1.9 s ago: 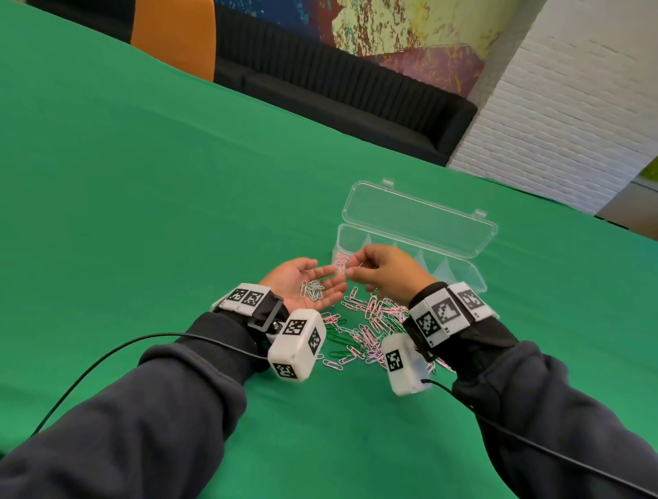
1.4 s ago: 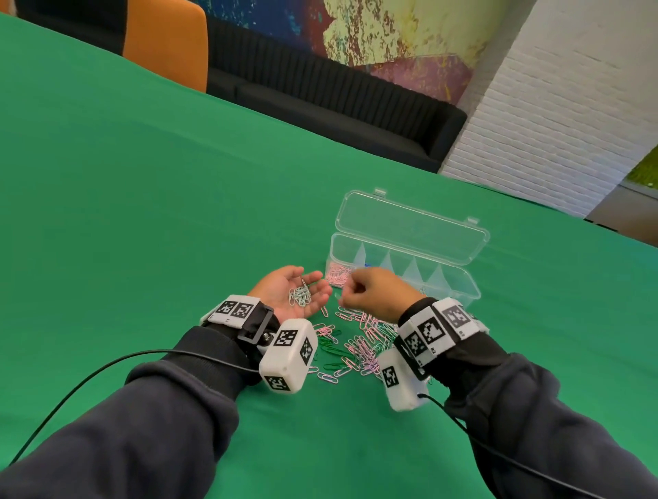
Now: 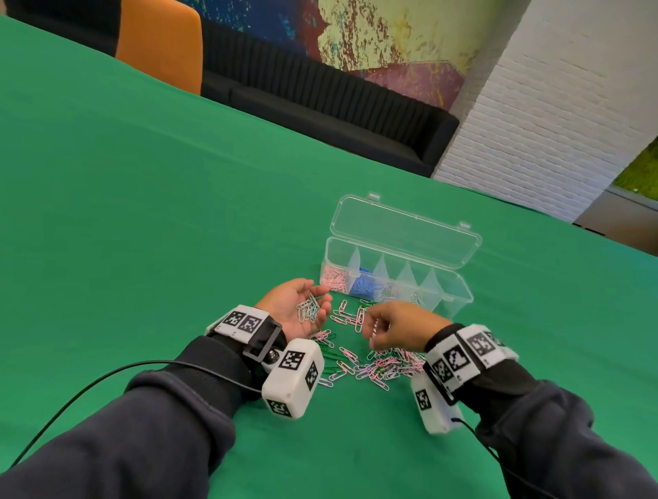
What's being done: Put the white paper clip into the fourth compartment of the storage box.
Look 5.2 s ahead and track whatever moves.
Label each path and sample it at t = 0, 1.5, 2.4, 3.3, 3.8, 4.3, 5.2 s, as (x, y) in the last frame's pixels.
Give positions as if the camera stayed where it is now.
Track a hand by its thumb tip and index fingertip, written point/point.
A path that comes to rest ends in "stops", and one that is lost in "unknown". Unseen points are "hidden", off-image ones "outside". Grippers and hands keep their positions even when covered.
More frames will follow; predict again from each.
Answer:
bunch of white paper clips: (307, 309) (313, 312) (318, 314) (325, 321) (307, 301) (311, 308) (317, 311)
left hand: (313, 285)/(327, 291) (318, 286)/(335, 294) (323, 286)/(345, 296) (332, 292)/(356, 305) (309, 278)/(331, 285) (315, 282)/(336, 289) (321, 285)/(344, 296)
right hand: (367, 343)/(364, 336) (393, 335)/(392, 332) (371, 306)/(374, 302) (370, 293)/(374, 291) (379, 314)/(375, 315) (379, 313)/(380, 317) (391, 331)/(386, 325)

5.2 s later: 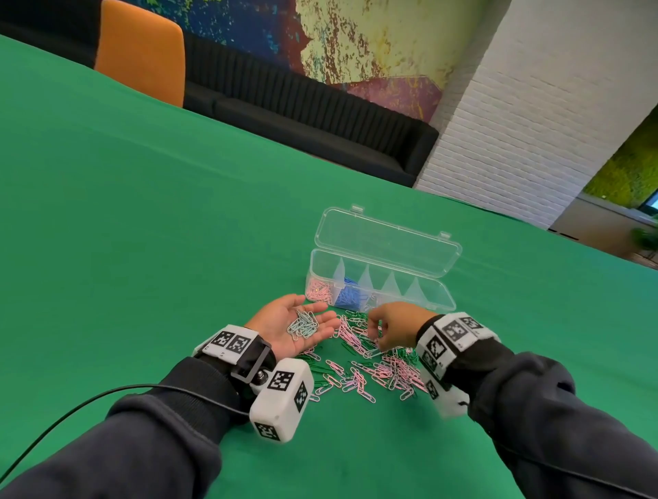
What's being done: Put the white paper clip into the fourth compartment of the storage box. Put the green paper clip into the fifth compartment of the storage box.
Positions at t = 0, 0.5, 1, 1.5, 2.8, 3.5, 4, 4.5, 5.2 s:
bunch of white paper clips: (302, 324) (317, 332) (395, 266) (386, 306) stops
green paper clip: hidden hidden (478, 314) (436, 303) hidden hidden hidden hidden hidden
left hand: (306, 298)/(329, 308) (323, 305)/(349, 313) (408, 246)/(421, 255) (400, 264)/(411, 258) (402, 337)/(406, 334) (398, 343)/(393, 336) (437, 314)/(434, 316) (394, 339)/(393, 338) (409, 324)/(409, 326)
right hand: (376, 341)/(372, 336) (390, 286)/(395, 284) (470, 304)/(472, 306) (451, 312)/(453, 311) (447, 318)/(446, 316) (446, 320)/(447, 320) (441, 319)/(430, 321) (449, 321)/(439, 319) (445, 322)/(436, 321)

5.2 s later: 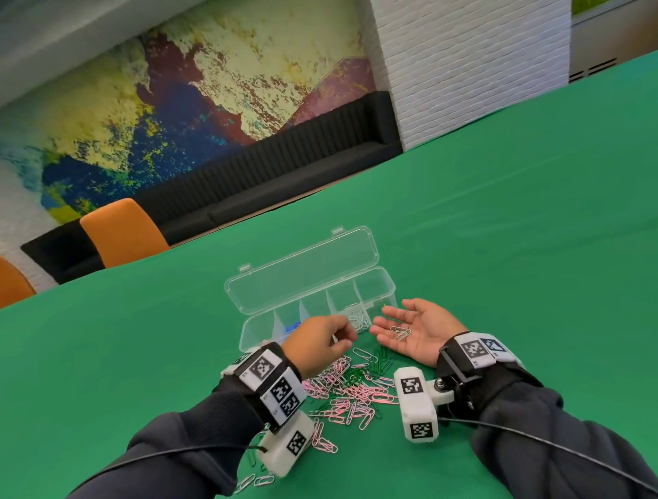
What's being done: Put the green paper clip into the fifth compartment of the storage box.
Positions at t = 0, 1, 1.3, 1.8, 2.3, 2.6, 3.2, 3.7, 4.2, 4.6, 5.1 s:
bunch of white paper clips: (399, 332) (410, 321) (405, 325) (405, 327) (401, 331) (378, 336) (395, 330) (399, 330) (392, 337) (388, 336) (397, 330)
left hand: (351, 337)/(356, 337) (350, 370)/(353, 370) (345, 357)/(348, 360) (354, 353)/(352, 358) (349, 353)/(352, 354) (330, 410)/(336, 388) (345, 374)/(349, 369) (356, 380)/(353, 376) (352, 300)/(350, 288) (301, 381)/(307, 379) (329, 384)/(326, 374)
right hand: (398, 305)/(382, 313) (409, 299)/(395, 301) (405, 302)/(389, 303) (402, 303)/(387, 305) (397, 307)/(381, 313) (375, 311)/(359, 316) (398, 301)/(382, 307) (404, 299)/(384, 308) (393, 307)/(376, 318) (390, 306)/(371, 316) (401, 302)/(382, 310)

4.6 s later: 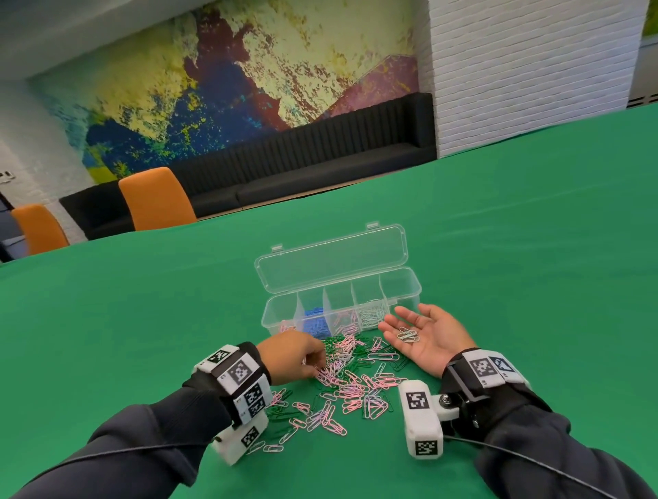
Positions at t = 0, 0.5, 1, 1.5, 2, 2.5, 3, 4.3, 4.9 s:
bunch of white paper clips: (408, 334) (418, 331) (417, 333) (417, 333) (416, 334) (415, 336) (420, 326) (419, 330) (420, 333)
left hand: (317, 364)/(322, 363) (344, 371)/(342, 361) (364, 321)/(364, 322) (338, 349)/(341, 347) (343, 352)/(346, 348) (376, 303)/(377, 294) (345, 350)/(347, 347) (349, 338)/(349, 347) (377, 324)/(373, 328)
right hand: (415, 306)/(395, 313) (425, 304)/(405, 309) (422, 305)/(403, 311) (421, 305)/(400, 311) (420, 306)/(401, 310) (416, 308)/(398, 313) (429, 298)/(407, 303) (424, 305)/(407, 306) (422, 308)/(405, 312)

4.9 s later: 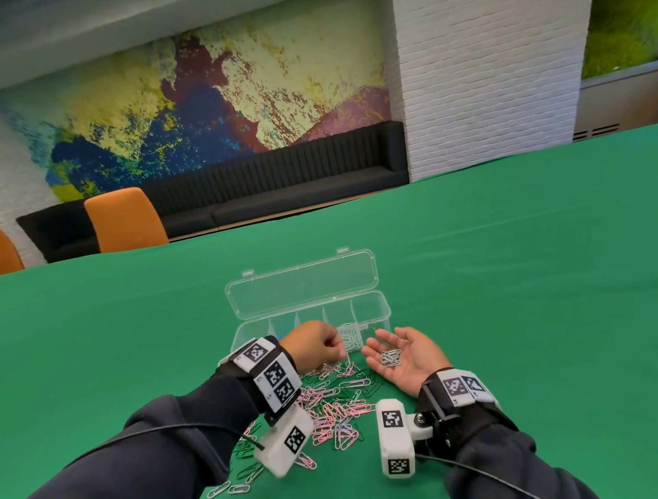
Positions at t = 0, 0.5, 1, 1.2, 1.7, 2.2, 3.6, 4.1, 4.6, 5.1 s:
bunch of white paper clips: (390, 357) (390, 357) (384, 359) (383, 360) (370, 339) hidden hidden hidden hidden hidden
small bunch of white paper clips: hidden hidden hidden hidden hidden hidden (285, 378) (290, 385) (259, 376) (272, 381)
left hand: (347, 350)/(343, 354) (347, 334)/(342, 340) (352, 330)/(353, 323) (356, 324)/(353, 314) (277, 361)/(282, 357) (273, 370)/(276, 368) (285, 362)/(296, 355) (286, 362)/(305, 360) (249, 356)/(266, 352) (271, 361)/(282, 359)
right hand: (391, 332)/(375, 337) (390, 331)/(374, 336) (385, 333)/(367, 343) (384, 332)/(365, 343) (376, 308)/(355, 315) (390, 255)/(361, 262) (354, 387)/(341, 385) (323, 369)/(325, 368) (333, 375)/(333, 381) (340, 378)/(338, 381)

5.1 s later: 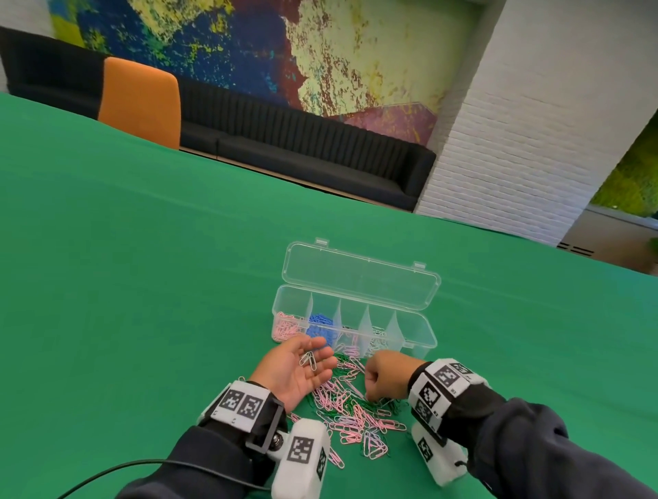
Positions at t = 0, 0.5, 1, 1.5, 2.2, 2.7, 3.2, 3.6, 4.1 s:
small bunch of white paper clips: (308, 360) (307, 358) (306, 360) (279, 348) (280, 342) (283, 343) (286, 346) (292, 351) (312, 364)
left hand: (313, 339)/(327, 344) (306, 335)/(324, 341) (307, 336)/(323, 342) (282, 330)/(282, 331) (283, 320)/(292, 323) (287, 322)/(295, 322) (292, 326)/(299, 326) (297, 329)/(306, 330) (313, 338)/(331, 347)
right hand: (368, 384)/(372, 388) (357, 389)/(358, 390) (354, 387)/(360, 386) (350, 372)/(342, 370) (349, 364)/(338, 362) (346, 357)/(326, 350) (348, 377)/(350, 368) (349, 373)/(353, 372) (365, 372)/(366, 371)

